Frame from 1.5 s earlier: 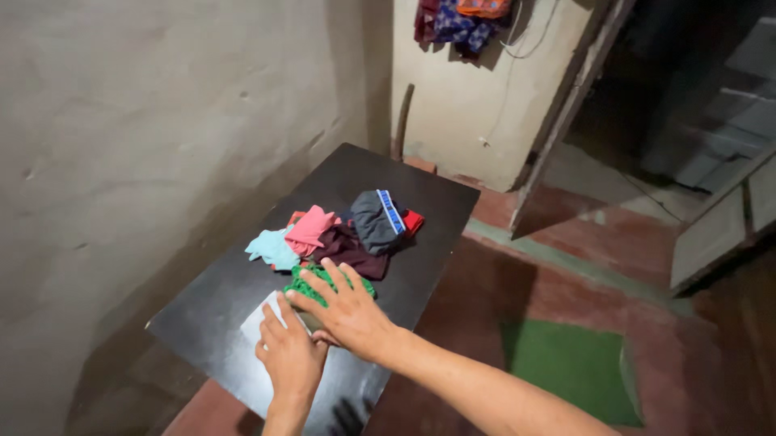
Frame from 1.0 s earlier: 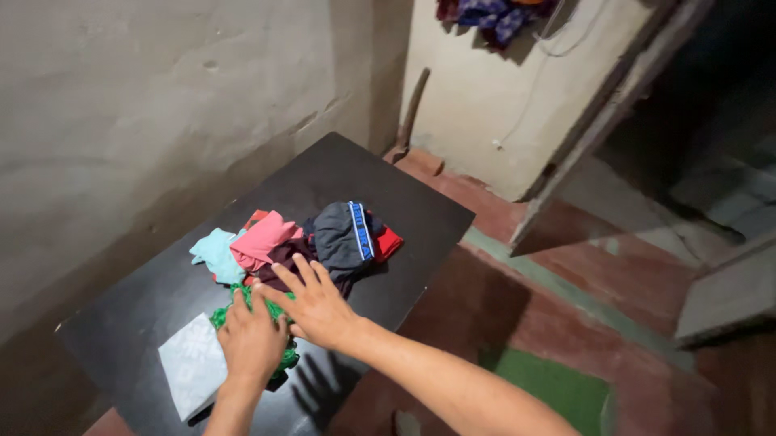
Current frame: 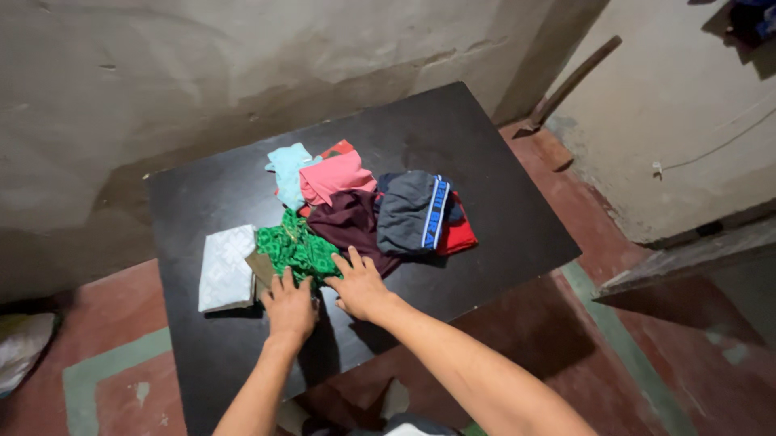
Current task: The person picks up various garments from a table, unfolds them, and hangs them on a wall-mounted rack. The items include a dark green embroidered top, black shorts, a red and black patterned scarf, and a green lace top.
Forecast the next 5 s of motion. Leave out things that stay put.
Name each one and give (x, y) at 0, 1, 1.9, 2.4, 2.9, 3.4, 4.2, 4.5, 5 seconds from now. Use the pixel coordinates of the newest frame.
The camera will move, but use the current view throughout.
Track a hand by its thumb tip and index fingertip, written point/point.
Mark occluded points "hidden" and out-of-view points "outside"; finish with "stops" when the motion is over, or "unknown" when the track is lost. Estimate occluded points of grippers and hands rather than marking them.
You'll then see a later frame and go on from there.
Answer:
green lace top with gold trim: (295, 249) (295, 249) (322, 262) (336, 258) (328, 265) (357, 257) (365, 264) (347, 258) (341, 254)
left hand: (315, 303)/(308, 275) (309, 282)/(303, 268) (318, 246)/(338, 241) (316, 272)/(329, 264) (322, 267)/(330, 259) (340, 263)/(342, 242) (321, 253)/(312, 214) (317, 243)/(314, 218) (306, 242)/(317, 229)
right hand: (339, 307)/(327, 280) (341, 317)/(328, 281) (355, 250)/(339, 265) (381, 222)/(358, 222) (364, 226)/(339, 235) (365, 217)/(354, 212) (358, 225)/(350, 216) (361, 213)/(352, 215) (351, 206)/(337, 187)

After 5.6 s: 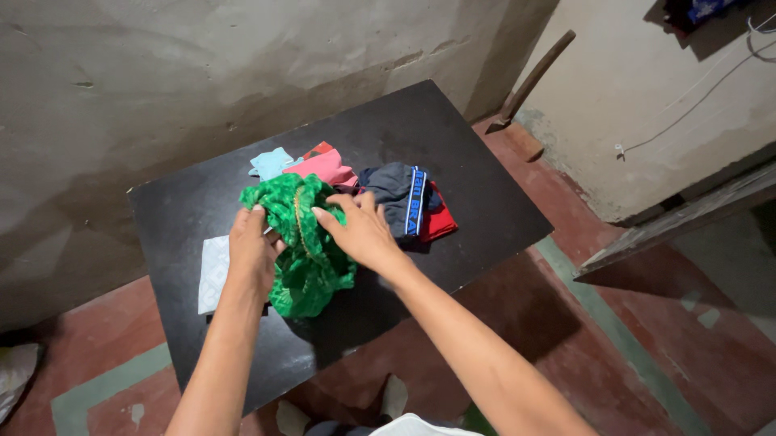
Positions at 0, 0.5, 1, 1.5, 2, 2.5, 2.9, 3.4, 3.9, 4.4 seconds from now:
green lace top with gold trim: (301, 242) (304, 239) (341, 267) (344, 243) (347, 209) (348, 201) (375, 217) (366, 219) (349, 235) (298, 271)
left hand: (259, 207)/(271, 201) (265, 213)/(268, 217) (319, 213)/(315, 208) (306, 201)/(308, 213) (284, 185)/(271, 197) (266, 147)/(274, 161) (309, 141)/(339, 177) (337, 152)/(337, 132) (302, 156)/(303, 169) (237, 198)/(229, 184)
right hand: (321, 218)/(334, 201) (328, 197)/(329, 188) (320, 202)/(308, 200) (330, 172)/(337, 186) (361, 152)/(369, 145) (372, 105)/(386, 119) (376, 133)/(396, 144) (361, 157)/(351, 134) (324, 177)/(313, 153) (252, 218)/(255, 198)

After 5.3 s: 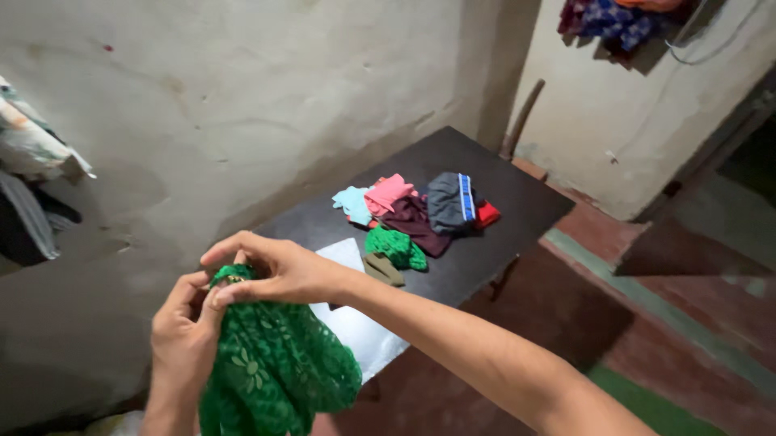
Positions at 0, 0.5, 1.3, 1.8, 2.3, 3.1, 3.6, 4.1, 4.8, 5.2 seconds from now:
green lace top with gold trim: (273, 361) (242, 345) outside outside outside outside outside outside outside outside
left hand: (224, 284)/(222, 273) (167, 299)/(170, 288) outside outside outside outside unknown
right hand: (226, 294)/(205, 259) (169, 283)/(151, 268) outside outside outside outside unknown

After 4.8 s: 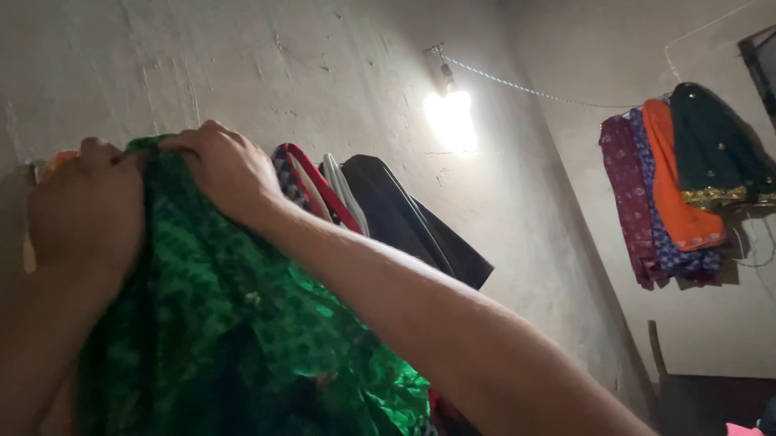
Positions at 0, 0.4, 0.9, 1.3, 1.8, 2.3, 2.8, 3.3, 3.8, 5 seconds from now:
green lace top with gold trim: (224, 315) (198, 301) (216, 312) (283, 375) (283, 375) hidden hidden hidden hidden hidden
left hand: (118, 177)/(117, 175) (108, 159)/(109, 147) (141, 168)/(124, 156) (245, 236)/(240, 208) (445, 407)/(426, 365) outside outside outside outside outside
right hand: (184, 155)/(166, 144) (180, 117)/(165, 97) (184, 179)/(186, 153) (237, 218)/(227, 192) (444, 395)/(416, 347) outside outside outside outside outside

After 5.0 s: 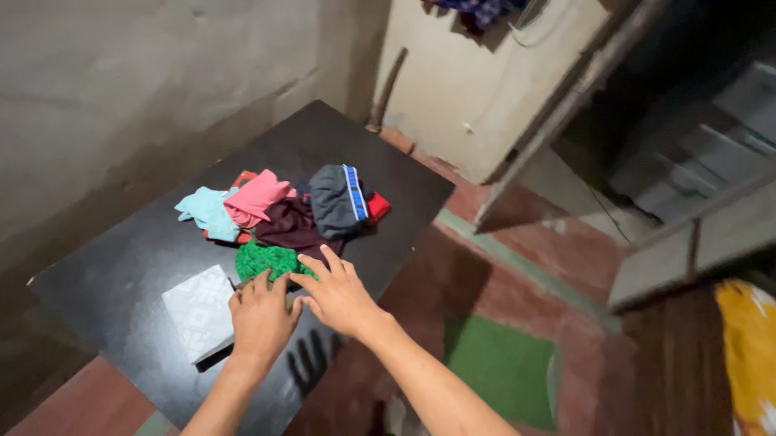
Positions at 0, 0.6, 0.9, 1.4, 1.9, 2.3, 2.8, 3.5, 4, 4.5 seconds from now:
green patterned garment with gathered waistband: (269, 260) (269, 260) (269, 260) (269, 260) (279, 254) (285, 254) (303, 219) (289, 217) (298, 206) (316, 191)
left hand: (300, 301)/(285, 274) (311, 266)/(293, 241) (320, 272)/(303, 249) (299, 275)/(299, 261) (282, 265)/(281, 257) (314, 223)/(311, 207) (269, 223)/(272, 219) (276, 197)/(251, 167) (266, 200)/(240, 182) (312, 181)/(291, 177)
right hand: (305, 303)/(293, 274) (316, 267)/(300, 241) (330, 273)/(312, 248) (325, 274)/(305, 256) (316, 284)/(300, 263) (299, 250)/(292, 242) (317, 170)/(300, 183) (289, 190)/(280, 180) (304, 149)/(292, 142) (307, 125)/(293, 131)

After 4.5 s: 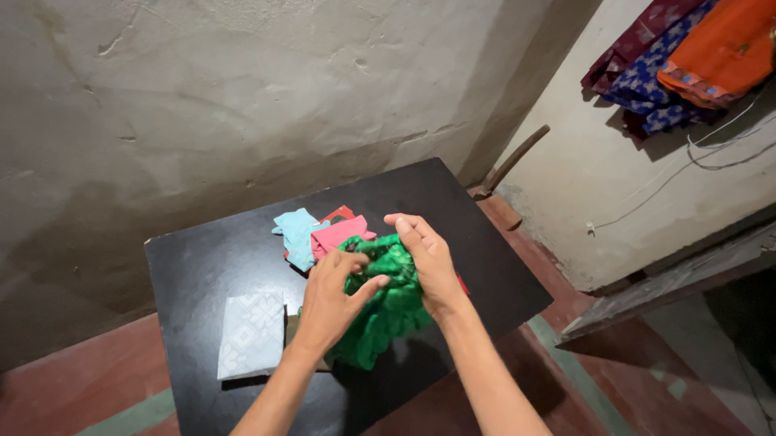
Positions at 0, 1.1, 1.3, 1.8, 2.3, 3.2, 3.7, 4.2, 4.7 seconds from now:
green patterned garment with gathered waistband: (382, 300) (371, 296) (372, 298) (359, 309) (367, 284) (372, 322) (420, 338) outside outside
left hand: (384, 282)/(365, 265) (386, 278)/(374, 271) (379, 283)/(371, 270) (348, 246)/(359, 249) (371, 250)/(363, 233) (361, 249)/(351, 232) (378, 264)/(383, 241) (440, 335)/(446, 318) (486, 428)/(521, 409)
right hand: (403, 224)/(387, 221) (424, 233)/(407, 216) (413, 247)/(401, 219) (446, 211)/(426, 233) (421, 219)/(415, 237) (387, 252)/(381, 233) (425, 256)/(420, 247) (519, 324)/(540, 304) (584, 408)/(607, 408)

